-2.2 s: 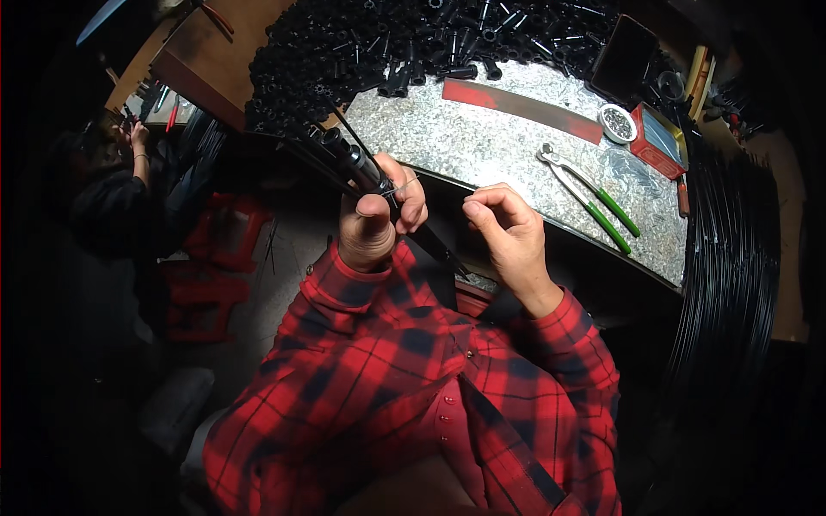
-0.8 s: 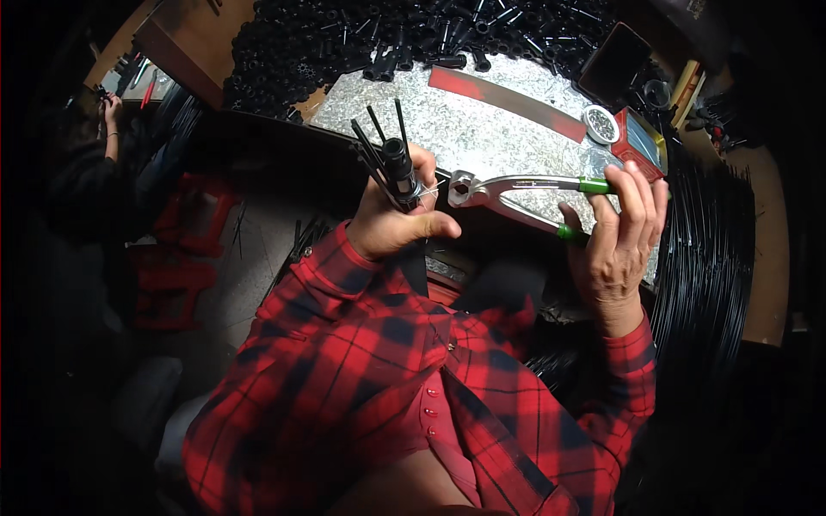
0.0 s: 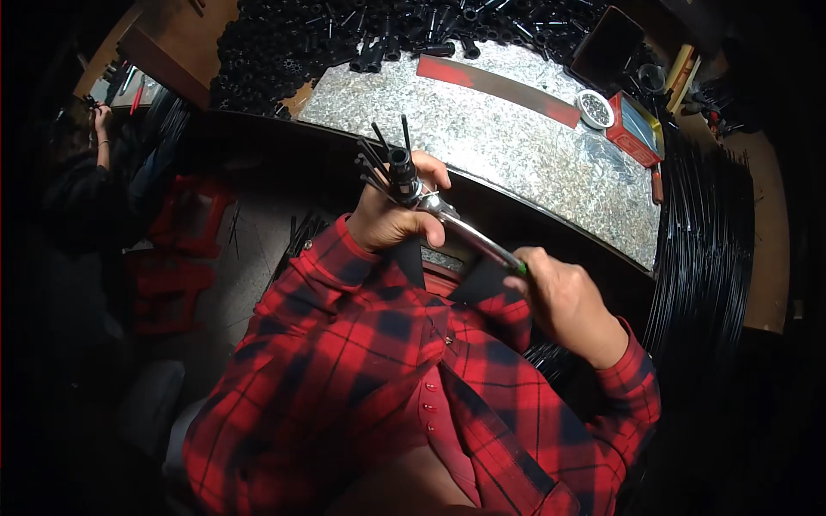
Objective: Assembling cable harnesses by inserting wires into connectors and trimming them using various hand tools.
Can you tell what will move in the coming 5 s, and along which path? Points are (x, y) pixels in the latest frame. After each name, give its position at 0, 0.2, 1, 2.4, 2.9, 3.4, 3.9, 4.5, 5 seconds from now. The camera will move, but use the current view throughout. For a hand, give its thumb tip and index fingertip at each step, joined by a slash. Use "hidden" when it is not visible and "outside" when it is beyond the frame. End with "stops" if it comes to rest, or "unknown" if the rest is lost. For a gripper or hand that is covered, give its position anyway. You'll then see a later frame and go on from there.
black rib bundle with wired hub: (404, 184) (411, 193) (410, 167) (426, 187) (416, 187) (423, 192) (429, 200) (398, 173) (412, 188)
green-handled pincers: (480, 240) (484, 275) (489, 219) (496, 234) (484, 245) (504, 245) (499, 252) (556, 211) (527, 221)
left hand: (444, 244)/(441, 186) (449, 257)/(449, 198) (458, 218)/(444, 179) (450, 249)/(458, 187) (452, 251)/(454, 192) (450, 262)/(444, 185) (455, 258)/(438, 199) (393, 200)/(415, 188) (463, 237)/(428, 205)
right hand: (519, 283)/(524, 268) (499, 328)/(494, 313) (515, 250)/(524, 232) (525, 278)/(522, 240) (503, 284)/(518, 283) (544, 268)/(564, 248) (533, 272)/(555, 266) (542, 260)/(570, 255) (577, 235)/(594, 226)

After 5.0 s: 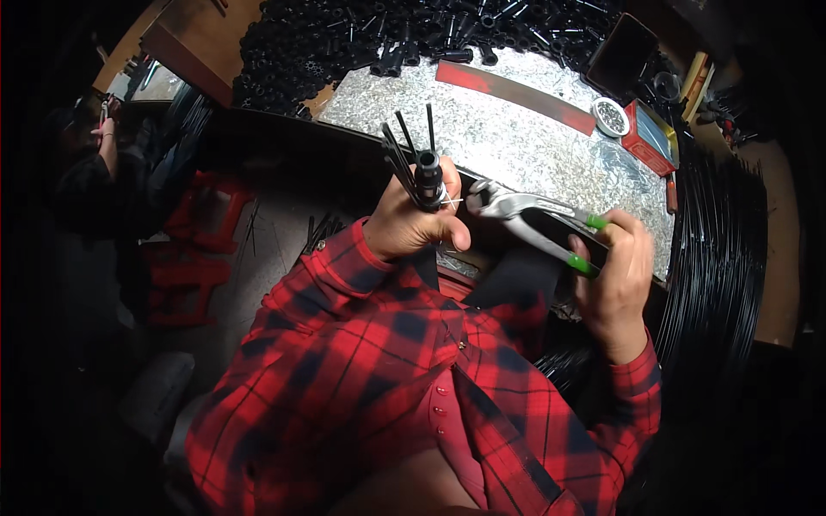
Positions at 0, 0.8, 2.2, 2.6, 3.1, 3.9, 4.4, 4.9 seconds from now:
black rib bundle with wired hub: (427, 188) (465, 209) (459, 199) (464, 198) (451, 204) (459, 195) (462, 187) (489, 205)
green-handled pincers: (539, 224) (532, 182) (564, 223) (561, 229) (524, 263) (534, 252) (534, 246) (548, 255)
left hand: (476, 238)/(443, 206) (492, 221)/(485, 214) (499, 253)/(472, 214) (503, 244)/(476, 213) (473, 270)/(456, 218) (482, 252)/(493, 208) (475, 257)/(496, 206) (498, 277)/(513, 226)
right hand: (589, 239)/(605, 230) (498, 231)/(529, 201) (613, 223)/(620, 217) (623, 242)/(622, 247) (553, 304)/(580, 285) (565, 281)/(578, 263) (558, 273)/(572, 258) (566, 284)/(565, 246)

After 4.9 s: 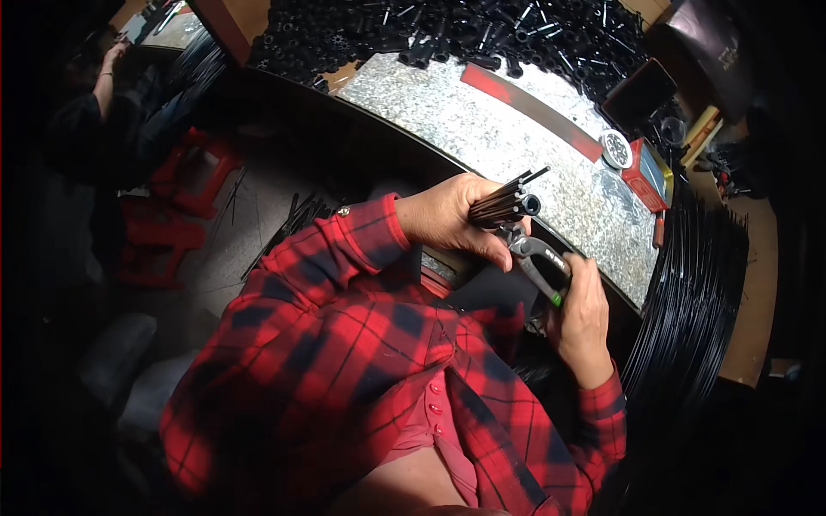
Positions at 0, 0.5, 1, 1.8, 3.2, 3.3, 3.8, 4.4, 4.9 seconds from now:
black rib bundle with wired hub: (501, 210) (491, 194) (482, 186) (468, 178) (460, 186) (460, 192) (466, 203) (460, 202) (426, 179)
green-handled pincers: (542, 267) (525, 258) (533, 245) (594, 125) (559, 204) (560, 219) (567, 238) (561, 248) (511, 206)
left hand: (500, 280)/(518, 234) (508, 264)/(515, 214) (508, 246)/(508, 193) (490, 255)/(488, 195) (487, 249)/(488, 165) (487, 256)/(490, 171) (487, 270)/(494, 183) (483, 268)/(492, 185) (459, 243)/(468, 184)
right hand: (554, 297)/(560, 262) (530, 292)/(533, 267) (540, 265)/(555, 270) (622, 154)/(623, 154) (484, 210)/(488, 202) (480, 217)/(485, 210) (478, 221)/(482, 217) (472, 222)/(476, 222) (499, 254)/(503, 223)

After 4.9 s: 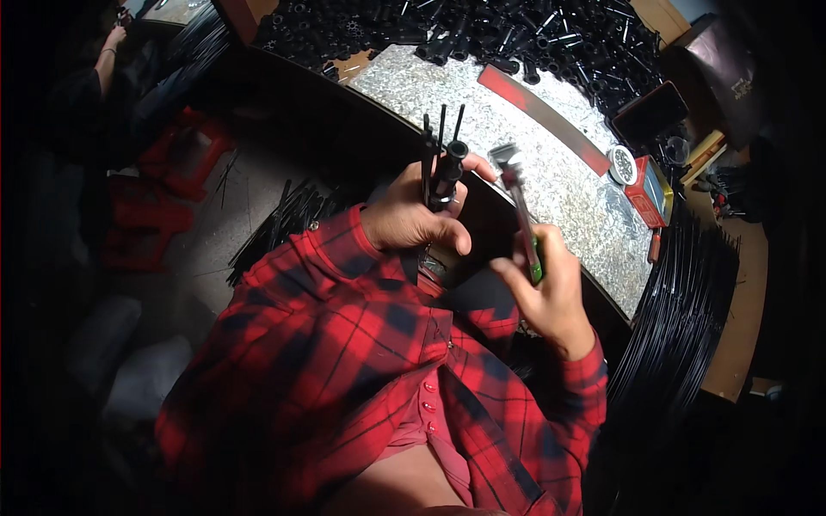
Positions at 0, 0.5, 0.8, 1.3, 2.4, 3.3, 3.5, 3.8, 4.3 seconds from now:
black rib bundle with wired hub: (441, 184) (461, 184) (466, 191) (478, 200) (473, 191) (447, 184) (458, 194) (462, 202) (468, 206)
green-handled pincers: (523, 217) (522, 247) (525, 252) (532, 255) (529, 249) (541, 246) (570, 225) (524, 207) (534, 215)
left hand: (472, 253)/(483, 192) (493, 253)/(491, 210) (498, 260)/(492, 216) (506, 269)/(499, 220) (502, 263)/(495, 220) (479, 259)/(486, 196) (485, 267)/(491, 203) (486, 275)/(499, 216) (493, 279)/(505, 205)
right hand: (507, 264)/(514, 233) (547, 268)/(551, 222) (548, 279)/(556, 220) (543, 269)/(563, 226) (552, 266)/(576, 217) (540, 263)/(558, 224) (508, 252)/(513, 234) (473, 236)/(477, 223) (474, 235)/(477, 226)

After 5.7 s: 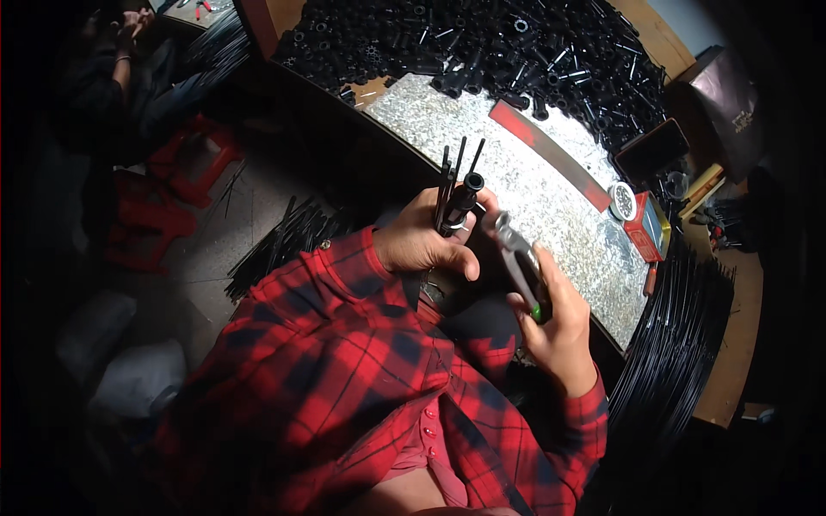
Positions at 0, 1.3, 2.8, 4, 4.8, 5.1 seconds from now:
black rib bundle with wired hub: (456, 210) (487, 225) (452, 237) (624, 312) (556, 239) (555, 235)
green-handled pincers: (523, 271) (528, 275) (488, 297) (623, 315) stops
left hand: (482, 278)/(487, 222) (507, 301)/(504, 245) (482, 302)/(484, 252) (470, 197)/(530, 269) (587, 218)/(586, 211) (582, 215)/(582, 205)
right hand: (521, 295)/(538, 247) (545, 297)/(557, 257) (523, 332)/(526, 282) (669, 343)/(660, 314) (535, 258)/(533, 250) (548, 234)/(548, 237)

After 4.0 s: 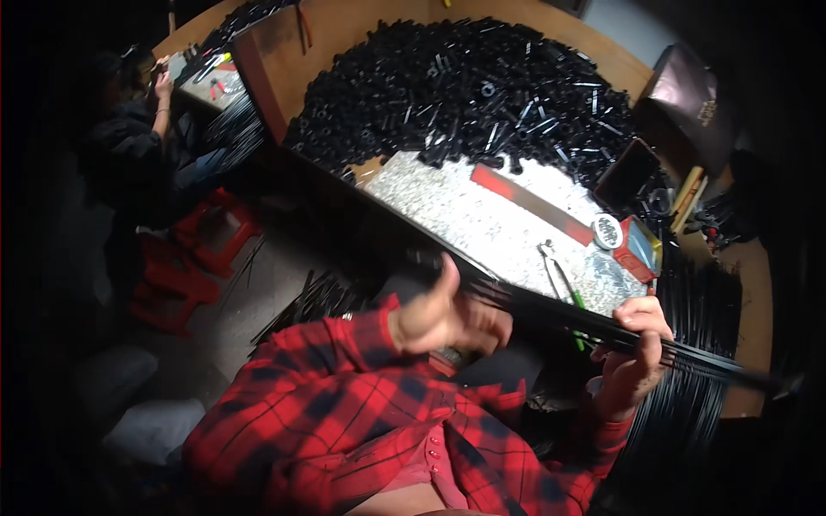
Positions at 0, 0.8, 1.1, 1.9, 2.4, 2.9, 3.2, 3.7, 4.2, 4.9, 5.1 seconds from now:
black rib bundle with wired hub: (594, 328) (515, 275) (518, 273) (541, 266) (553, 259) (550, 260) (561, 276) (549, 272) (538, 269) (527, 280) (520, 296)
black plastic notched cap: hidden hidden hidden hidden hidden hidden hidden (557, 223) (554, 227) (556, 244) (559, 270)
left hand: (450, 256)/(513, 310) (530, 252)/(528, 246) (530, 251)/(530, 243) (379, 131)/(379, 126) (379, 156)/(384, 129) (451, 147)/(461, 132) (541, 220)/(556, 202) (544, 229)/(563, 211) (543, 234)/(557, 221) (542, 245)/(561, 234) (546, 269)/(569, 256)
right hand: (643, 345)/(631, 322) (505, 296)/(505, 291) (517, 276)/(518, 278) (545, 251)/(544, 246) (553, 249)/(563, 259) (548, 244)/(554, 254) (562, 264)/(569, 269) (547, 263)/(552, 253) (537, 261)/(535, 254) (534, 279)/(518, 264) (533, 293)/(514, 279)

